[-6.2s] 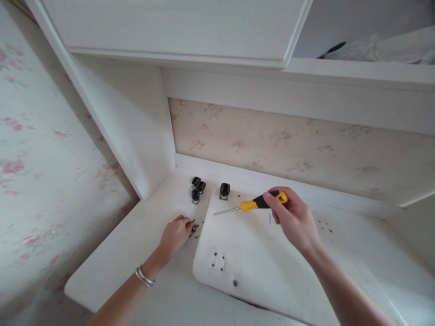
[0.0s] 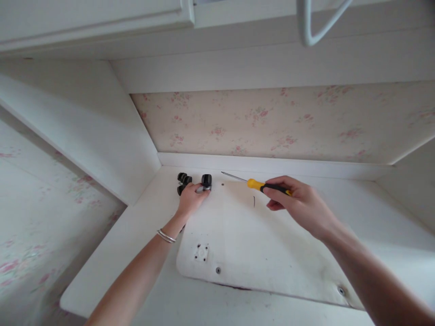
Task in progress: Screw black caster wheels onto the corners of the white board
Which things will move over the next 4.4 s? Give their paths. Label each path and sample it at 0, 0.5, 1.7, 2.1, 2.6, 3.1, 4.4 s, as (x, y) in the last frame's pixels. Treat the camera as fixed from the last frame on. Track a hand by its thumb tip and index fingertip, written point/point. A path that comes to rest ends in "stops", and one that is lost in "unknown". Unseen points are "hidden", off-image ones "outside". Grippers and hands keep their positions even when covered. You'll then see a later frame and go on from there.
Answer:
yellow and black screwdriver: (255, 185) (239, 173) (225, 165) (222, 164) (211, 163) (206, 159) (211, 161)
small dark screw: (222, 172) (217, 181) hidden hidden hidden hidden hidden
right hand: (264, 188)/(265, 187) (245, 166)/(248, 164) (228, 155)/(229, 156) (223, 153)/(225, 154) (207, 150)/(209, 152) (194, 147)/(197, 141) (201, 147)/(213, 144)

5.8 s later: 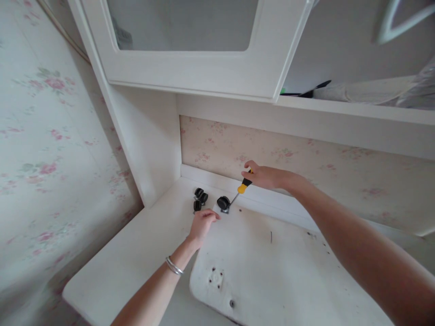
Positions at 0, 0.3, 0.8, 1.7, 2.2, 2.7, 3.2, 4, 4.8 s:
yellow and black screwdriver: (241, 188) (241, 189) (241, 191) (247, 194) (245, 193) (243, 190) (239, 192) (241, 193) (226, 215)
left hand: (214, 219)/(220, 220) (214, 218)/(220, 220) (215, 219)/(220, 220) (216, 219)/(220, 221) (217, 220)/(221, 221) (218, 219)/(222, 221) (216, 221)/(220, 223) (215, 221)/(220, 223) (179, 249)/(184, 247)
right hand: (242, 173)/(245, 170) (242, 174)/(246, 173) (242, 180)/(248, 178) (249, 179)/(259, 185) (249, 186)/(256, 182) (244, 182)/(249, 176) (236, 179)/(246, 176) (240, 176)/(255, 182) (236, 211)/(245, 213)

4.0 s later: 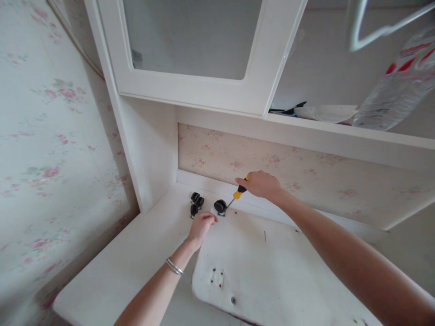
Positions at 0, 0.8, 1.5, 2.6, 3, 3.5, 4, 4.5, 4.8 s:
yellow and black screwdriver: (237, 195) (225, 213) (225, 203) (227, 227) (237, 250) (232, 258) (230, 258) (231, 260) (234, 260)
left hand: (213, 222)/(218, 223) (178, 251)/(183, 249) (184, 241)/(184, 247) (183, 240)/(185, 245) (184, 230)/(186, 230) (192, 232)/(191, 231) stops
right hand: (237, 179)/(249, 184) (234, 209)/(242, 212) (227, 200)/(237, 204) (241, 235)/(246, 231) (261, 258)/(259, 257) (256, 267)/(250, 265) (254, 270)/(248, 268) (257, 271)/(251, 269) (259, 271)/(252, 269)

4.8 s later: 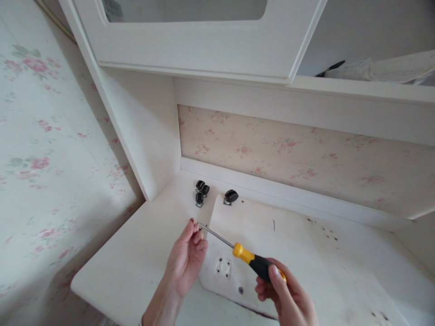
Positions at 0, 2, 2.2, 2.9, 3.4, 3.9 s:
yellow and black screwdriver: (242, 253) hidden hidden hidden (251, 195) (225, 182)
small dark screw: (194, 223) (201, 211) (202, 211) hidden hidden hidden
left hand: (193, 223)/(192, 223) (204, 216)/(203, 216) (203, 216)/(202, 215) (204, 215)/(204, 213) (213, 226)/(210, 224) (209, 233)/(206, 226)

